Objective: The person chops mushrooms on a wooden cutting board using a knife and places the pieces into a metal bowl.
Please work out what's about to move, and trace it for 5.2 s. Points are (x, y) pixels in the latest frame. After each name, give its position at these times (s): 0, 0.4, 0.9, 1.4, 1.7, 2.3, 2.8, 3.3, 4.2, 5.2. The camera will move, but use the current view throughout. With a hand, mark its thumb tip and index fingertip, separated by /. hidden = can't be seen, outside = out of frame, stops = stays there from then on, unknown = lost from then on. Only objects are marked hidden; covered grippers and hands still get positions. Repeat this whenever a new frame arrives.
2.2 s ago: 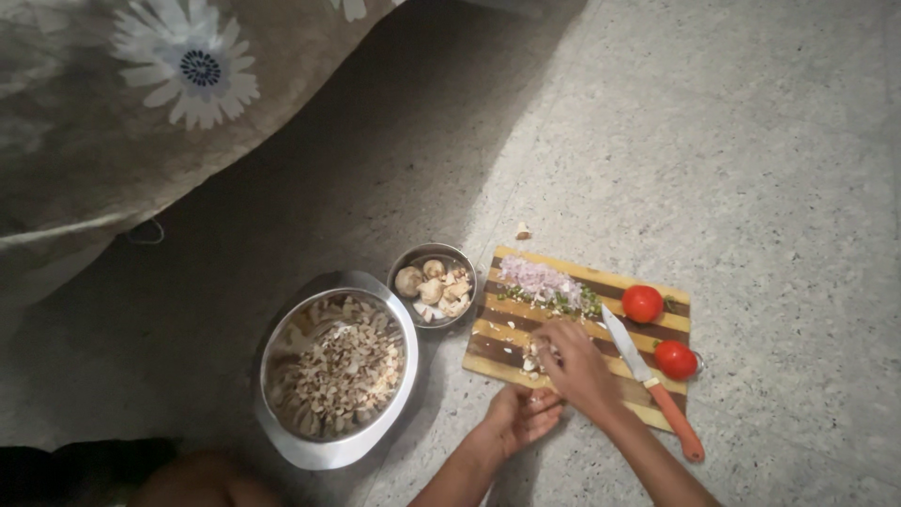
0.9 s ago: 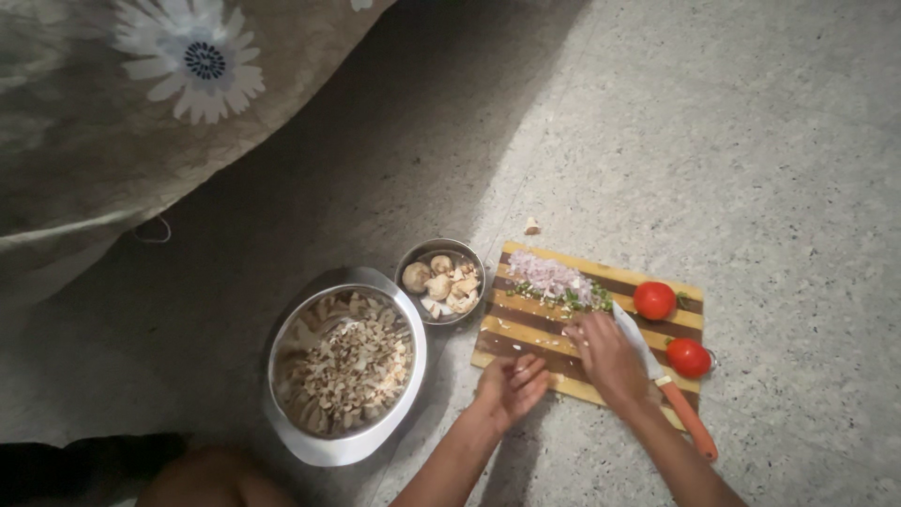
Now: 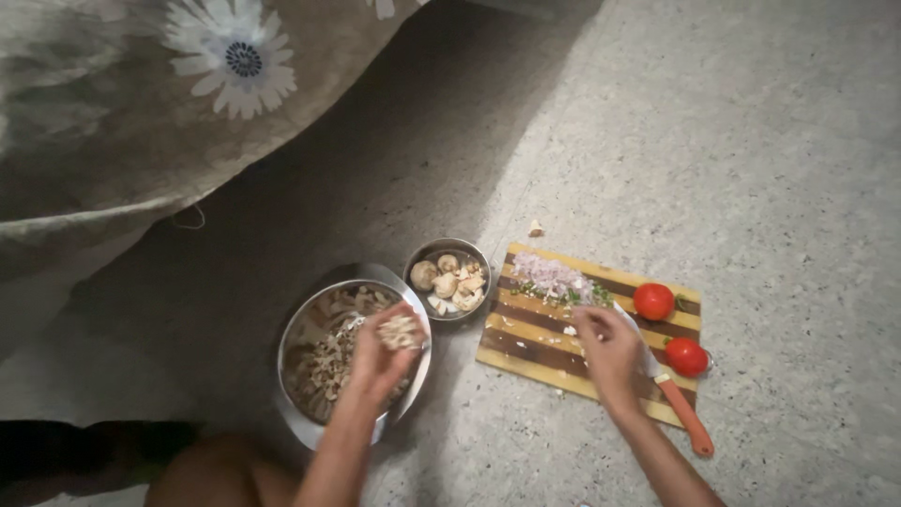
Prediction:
small bunch of chopped mushroom bits: (570, 332) (570, 332) (565, 331) (542, 342) (527, 349) (494, 364) (382, 346) hidden hidden hidden
left hand: (396, 314)/(409, 305) (347, 341)/(347, 340) (489, 364)/(504, 362) (493, 381)/(510, 386) (496, 380)/(516, 382) (493, 337)/(513, 340) (369, 329)/(375, 330) (381, 328)/(386, 318) (470, 336)/(487, 338) (346, 340)/(347, 329)
right hand: (574, 315)/(574, 312) (561, 355)/(593, 328) (563, 346)/(601, 320) (498, 350)/(501, 312) (539, 371)/(515, 349) (498, 372)/(488, 355) (553, 350)/(567, 328) (507, 357)/(503, 329) (493, 369)/(479, 351) (508, 345)/(507, 331)

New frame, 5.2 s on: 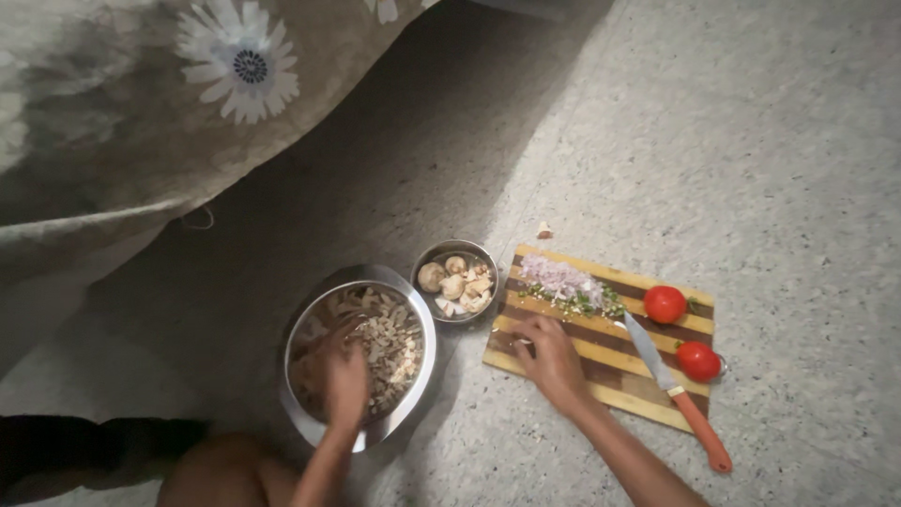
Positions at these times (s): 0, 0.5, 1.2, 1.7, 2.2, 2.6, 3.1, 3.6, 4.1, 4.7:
left hand: (356, 338)/(357, 328) (463, 330)/(472, 320) (477, 341)/(485, 332) (436, 332)/(466, 330) (352, 321)/(370, 326) (409, 338)/(401, 315) (468, 375)/(475, 361) (505, 399)/(507, 394) (490, 395)/(500, 389) (482, 374)/(508, 375)
right hand: (517, 345)/(516, 331) (556, 365)/(553, 351) (533, 367)/(526, 354) (473, 358)/(468, 352) (530, 339)/(525, 328) (577, 406)/(576, 395) (556, 414)/(550, 399) (562, 407)/(554, 389) (535, 434)/(534, 419) (490, 402)/(483, 393)

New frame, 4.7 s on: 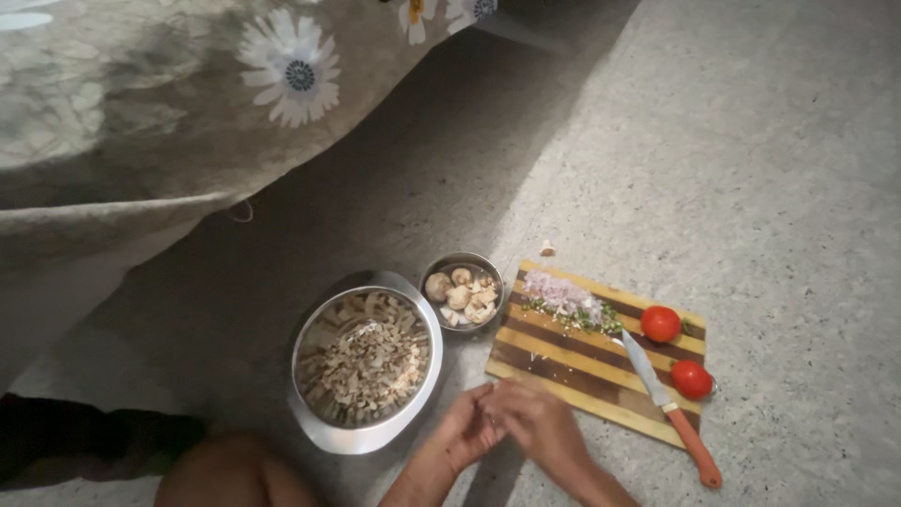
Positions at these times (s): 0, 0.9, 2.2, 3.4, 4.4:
left hand: (489, 383)/(514, 385) (415, 333)/(418, 315) (494, 325)/(467, 318) (500, 345)/(525, 346) (442, 347)/(450, 344)
right hand: (500, 410)/(493, 401) (543, 364)/(541, 357) (502, 370)/(495, 342) (557, 361)/(545, 360) (532, 341)/(531, 334)

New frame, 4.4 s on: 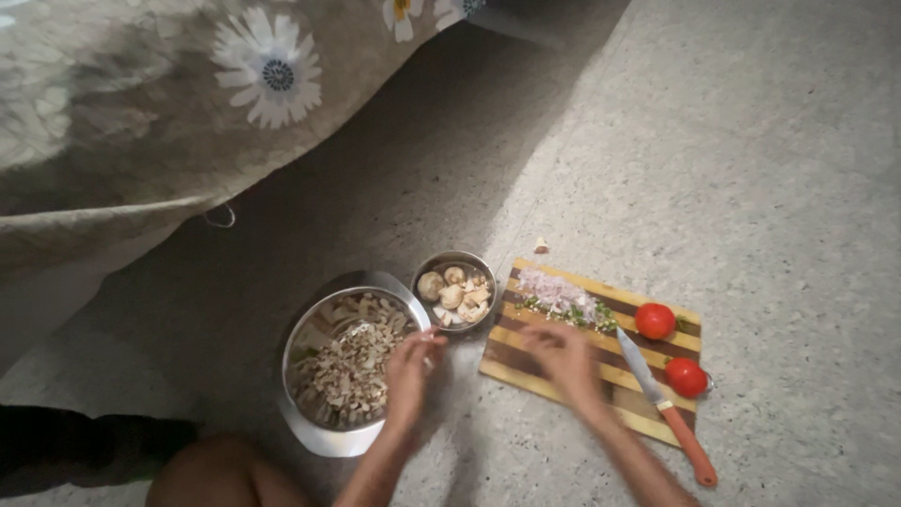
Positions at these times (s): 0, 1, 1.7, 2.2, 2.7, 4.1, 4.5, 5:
left hand: (435, 348)/(442, 344) (493, 320)/(498, 314) (463, 304)/(476, 299) (412, 337)/(411, 322) (539, 301)/(551, 296) (388, 340)/(418, 332) (399, 341)/(375, 315) (496, 326)/(482, 297)
right hand: (525, 341)/(524, 333) (567, 322)/(565, 312) (526, 310)/(522, 302) (594, 319)/(595, 310) (595, 314)/(584, 297) (562, 337)/(555, 327) (580, 329)/(580, 320) (581, 339)/(581, 328)

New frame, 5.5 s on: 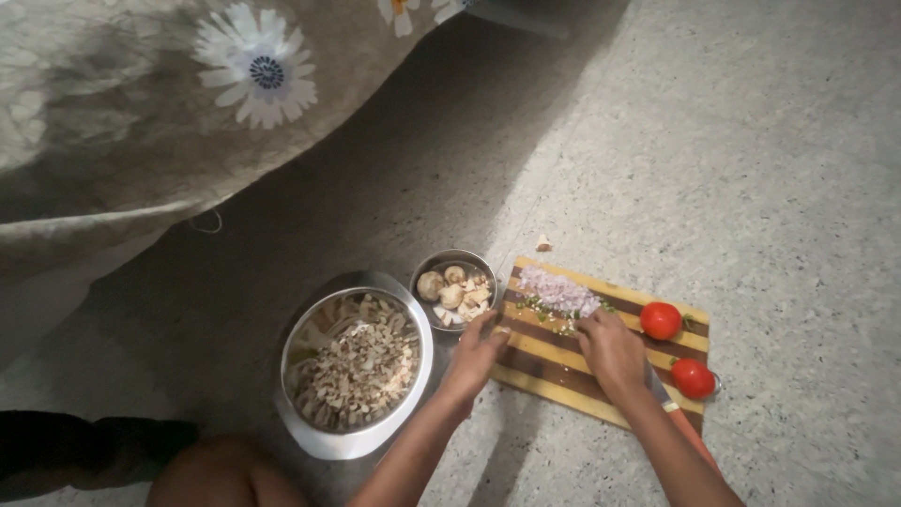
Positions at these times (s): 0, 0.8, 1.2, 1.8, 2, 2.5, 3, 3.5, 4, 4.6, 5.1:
whole white mushroom: (450, 296) (450, 296) (450, 296) (450, 296) (450, 296) (450, 296) (450, 296) (450, 296) (456, 284) (461, 272) (478, 275)
left hand: (503, 336)/(492, 313) (484, 336)/(484, 319) (476, 343)/(476, 328) (463, 330)/(470, 324) (465, 330)/(477, 325) (451, 324)/(463, 323) (447, 322)/(457, 319) (459, 303)/(458, 279) (465, 296)/(463, 282) (456, 299)/(460, 277) (480, 274)/(471, 272)
right hand: (580, 336)/(578, 326) (525, 348)/(535, 300) (554, 363)/(559, 324) (484, 350)/(481, 331) (483, 349)/(482, 345) (484, 355)/(480, 352) (540, 326)/(540, 320) (542, 333)/(536, 317) (573, 355)/(571, 333) (606, 356)/(606, 333) (651, 408)/(673, 375)

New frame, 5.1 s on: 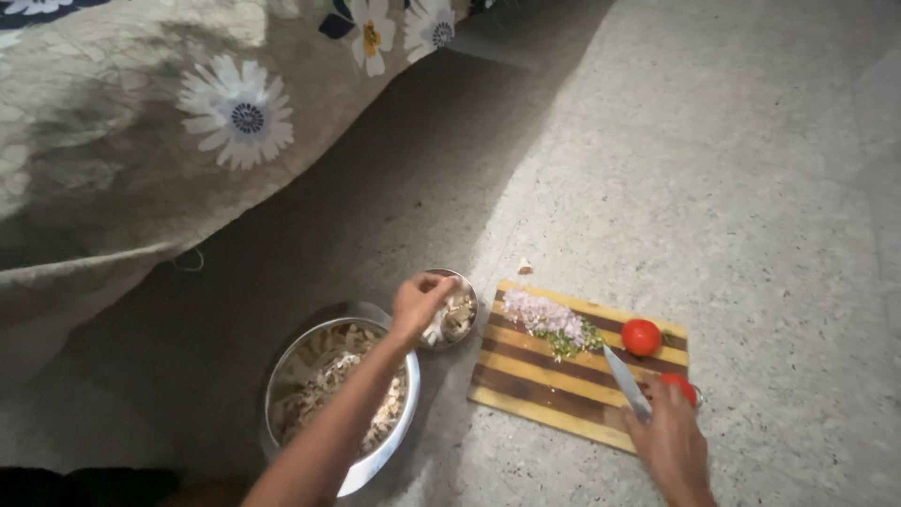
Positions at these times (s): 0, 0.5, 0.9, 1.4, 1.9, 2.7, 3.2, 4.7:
knife with orange handle: (642, 410) (635, 411) (571, 394) (577, 391) (551, 387) (575, 381) (552, 349) (573, 377)
whole white mushroom: (455, 289) (528, 359) (547, 344) (545, 348) (534, 348) (527, 350) (514, 354) (519, 353)
left hand: (457, 288)/(448, 286) (518, 353)/(508, 364) (524, 370)/(526, 334) (537, 351)/(546, 337) (531, 351)/(531, 333) (527, 355)/(522, 337) (497, 372)/(490, 333) (515, 361)/(515, 342)
right hand: (626, 410)/(645, 377) (618, 415)/(631, 392) (562, 405)/(572, 375) (572, 407)/(592, 374) (551, 394)/(560, 362) (574, 392)/(585, 368) (546, 364)/(560, 350) (564, 380)/(562, 387)

